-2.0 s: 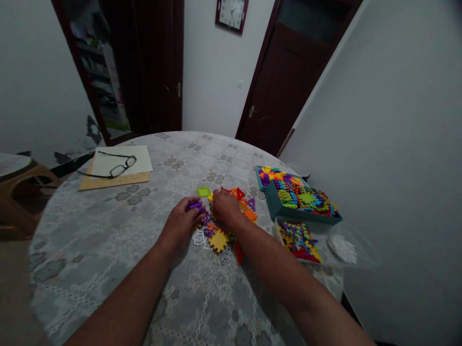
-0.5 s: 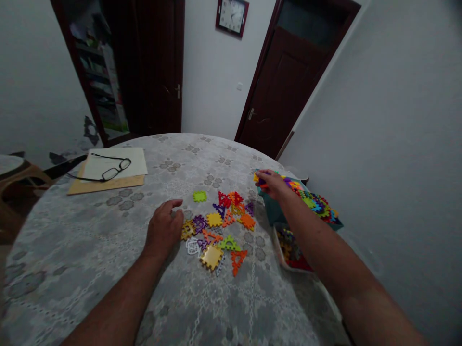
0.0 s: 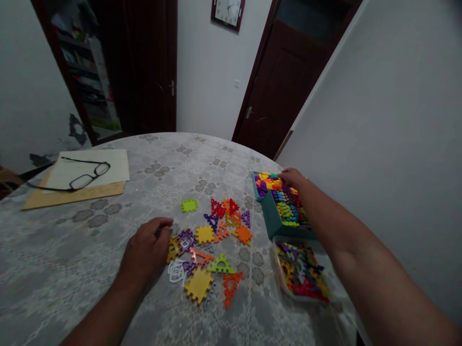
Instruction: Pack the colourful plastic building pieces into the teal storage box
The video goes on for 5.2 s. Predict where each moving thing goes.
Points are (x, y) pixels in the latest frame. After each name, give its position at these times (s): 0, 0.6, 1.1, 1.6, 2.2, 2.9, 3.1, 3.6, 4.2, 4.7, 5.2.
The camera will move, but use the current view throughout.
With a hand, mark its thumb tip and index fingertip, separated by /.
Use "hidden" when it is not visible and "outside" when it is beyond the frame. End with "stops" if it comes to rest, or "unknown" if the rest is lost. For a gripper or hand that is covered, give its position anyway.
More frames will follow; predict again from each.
large yellow square piece: (199, 284) (199, 284) (199, 284) (199, 284) (199, 284) (199, 284) (199, 284) (195, 284) (175, 277) (170, 273) (176, 264)
orange triangle piece: (231, 285) (231, 285) (231, 285) (231, 285) (231, 285) (233, 289) (231, 286) (227, 300) (213, 307) (217, 292) (221, 288)
left hand: (167, 227)/(172, 225) (169, 228)/(173, 226) (169, 228)/(175, 226) (169, 229)/(177, 225) (168, 230)/(178, 226) (177, 233)/(181, 231) (188, 239)/(191, 237) (193, 304)/(197, 291) (181, 284)/(184, 271) (169, 286)/(176, 257) (166, 273)/(183, 245)
right hand: (276, 175)/(280, 175) (271, 175)/(271, 173) (260, 182)/(256, 179) (217, 219)/(218, 214) (278, 178)/(279, 172) (238, 289)/(234, 283) (236, 283)/(232, 274) (234, 299)/(232, 294) (223, 305)/(219, 308) (225, 298)/(215, 290) (228, 291)/(219, 284)

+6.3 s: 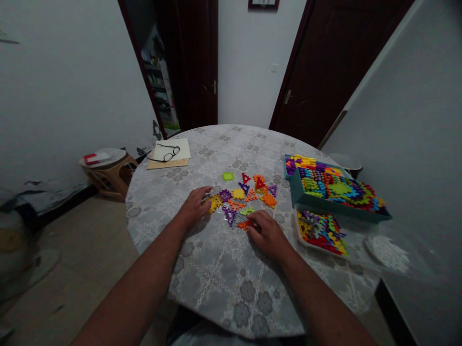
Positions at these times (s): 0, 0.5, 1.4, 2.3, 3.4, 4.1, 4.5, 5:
large yellow square piece: (214, 204) (212, 201) (218, 209) (222, 209) (212, 199) (214, 204) (212, 201) (209, 196)
yellow square piece: (238, 193) (238, 193) (233, 194) (242, 190) (212, 194) (214, 199) (212, 197) (209, 192)
purple triangle piece: (230, 215) (230, 215) (230, 215) (230, 215) (230, 215) (235, 202) (243, 210) hidden
left hand: (209, 203)/(213, 190) (213, 208)/(217, 192) (213, 209)/(215, 208) (220, 210)/(221, 207) (209, 200)/(208, 197) (211, 206)/(213, 202) (209, 202)/(210, 199) (206, 198)/(206, 195)
right hand: (251, 228)/(245, 221) (252, 229)/(247, 224) (238, 198)/(235, 196) (247, 186)/(243, 188) (247, 196)/(244, 193) (233, 207)/(237, 209) (247, 212)/(248, 213) (232, 200)/(231, 193)

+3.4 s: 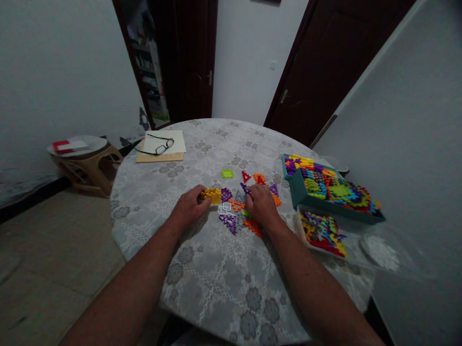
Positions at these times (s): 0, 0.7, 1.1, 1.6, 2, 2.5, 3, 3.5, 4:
large yellow square piece: (214, 199) (218, 205) (216, 202) (212, 196) (217, 204) (220, 206) (224, 205) (225, 199) (224, 197)
yellow square piece: (212, 193) (215, 199) (213, 196) (209, 190) (215, 200) (216, 201) (219, 200) (219, 198) (218, 196)
purple triangle piece: (230, 222) (238, 202) (245, 210) hidden hidden hidden hidden hidden hidden
left hand: (209, 200)/(208, 197) (212, 206)/(214, 202) (210, 202)/(210, 199) (206, 197)/(206, 194) (212, 206)/(214, 202) (213, 207)/(218, 200) (216, 206)/(218, 202) (217, 202)/(217, 194) (220, 202)/(221, 196)
right hand: (248, 196)/(245, 193) (236, 208)/(239, 210) (249, 212)/(250, 214) (234, 200)/(232, 193) (226, 205)/(223, 200) (225, 206)/(220, 197) (229, 202)/(221, 195) (226, 201)/(222, 198) (222, 206)/(215, 192)

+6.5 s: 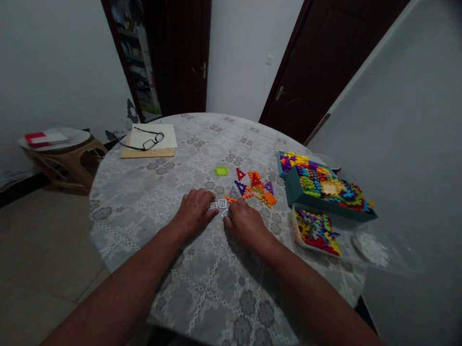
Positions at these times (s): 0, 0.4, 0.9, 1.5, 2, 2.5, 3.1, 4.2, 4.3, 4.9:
white square frame: (213, 205) (213, 206) (205, 194) (212, 192) (254, 208) (400, 233) hidden hidden hidden hidden
white square frame: (222, 203) (222, 203) (222, 203) (211, 195) (275, 210) (404, 233) hidden hidden hidden hidden
white square frame: (225, 214) (227, 214) (224, 200) (218, 196) (254, 209) (400, 234) hidden hidden hidden hidden
orange triangle piece: (247, 226) (247, 226) (247, 226) (247, 226) (247, 226) (247, 226) (247, 226) (245, 225) (246, 217) (240, 214)
purple triangle piece: (246, 208) (246, 208) (246, 208) (246, 208) (246, 208) (246, 208) (246, 208) (245, 220) (246, 213) (239, 210)
left hand: (215, 211)/(214, 203) (214, 209)/(212, 207) (205, 198)/(209, 198) (210, 198)/(215, 187) (221, 206)/(218, 202) (220, 206)/(218, 203) (233, 206)/(238, 198) (226, 210)/(226, 205) (225, 210)/(227, 205) (221, 196)/(226, 185)
right hand: (226, 217)/(229, 213) (226, 216)/(226, 218) (226, 207)/(221, 199) (221, 205)/(216, 193) (253, 213)/(256, 213) (396, 234)/(395, 227) (255, 209)/(252, 203) (250, 226)/(253, 225) (250, 221)/(253, 219) (243, 218)/(242, 211)

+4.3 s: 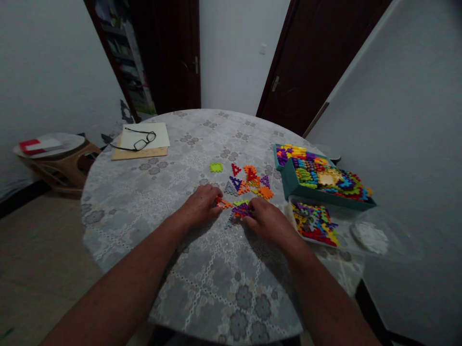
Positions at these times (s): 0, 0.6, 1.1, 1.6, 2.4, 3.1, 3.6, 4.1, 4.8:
orange triangle piece: (240, 213) (235, 210) (229, 216) (226, 214) (226, 206) (227, 204) (228, 205) (226, 205) (225, 209)
purple triangle piece: (241, 209) (233, 206) (228, 212) (227, 209) (223, 203) (226, 202) (228, 203) (225, 204) (225, 214)
lime green triangle piece: hidden hidden hidden hidden (243, 202) (231, 195) (231, 197) (230, 199) (226, 203)
orange triangle piece: (224, 204) (218, 191) (219, 200) (223, 202) (228, 205) (228, 200) (229, 201) (228, 202) (226, 206)
grey triangle piece: (232, 222) (232, 222) (232, 222) (232, 222) (232, 222) (232, 222) (232, 222) (239, 215) (233, 218)
left hand: (220, 207)/(222, 202) (215, 193)/(220, 182) (219, 203)/(220, 202) (227, 209)/(237, 203) (224, 208)/(230, 204) (224, 206)/(232, 193) (224, 206)/(231, 199) (226, 206)/(223, 203) (220, 222)/(232, 202)
right hand: (245, 217)/(248, 215) (238, 214)/(237, 207) (236, 217)/(233, 209) (233, 213)/(230, 208) (248, 210)/(248, 207) (240, 202)/(237, 200) (237, 204)/(232, 201) (246, 222)/(234, 216) (240, 219)/(237, 216)

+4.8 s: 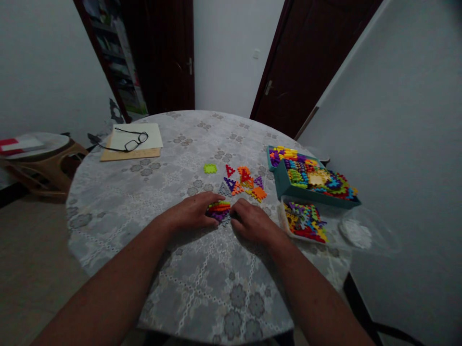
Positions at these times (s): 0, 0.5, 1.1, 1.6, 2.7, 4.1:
orange triangle piece: (219, 210) (221, 206) (225, 203) (231, 203) hidden hidden
purple triangle piece: (219, 215) (222, 208) (224, 206) (231, 205) hidden hidden
lime green triangle piece: (220, 204) (223, 201) (227, 199) (232, 198) hidden hidden
orange triangle piece: (220, 207) (223, 204) (225, 201) (232, 201) hidden hidden
grey triangle piece: (227, 219) (225, 212) (228, 210) (232, 208) hidden hidden
grey triangle piece: (224, 188) (224, 188) (224, 188) (224, 188) (224, 188) (218, 197)
dark purple triangle piece: (230, 184) (230, 184) (230, 184) (230, 184) (230, 184) (221, 195)
left hand: (214, 223)/(226, 203) (220, 213)/(223, 206) (219, 211)/(229, 200) (222, 206)/(226, 189) (215, 194)/(216, 191) (214, 203)/(216, 198)
right hand: (234, 220)/(231, 217) (232, 211)/(231, 211) (228, 210)/(224, 200) (236, 211)/(237, 204) (287, 204)/(283, 199) (225, 205)/(218, 194)

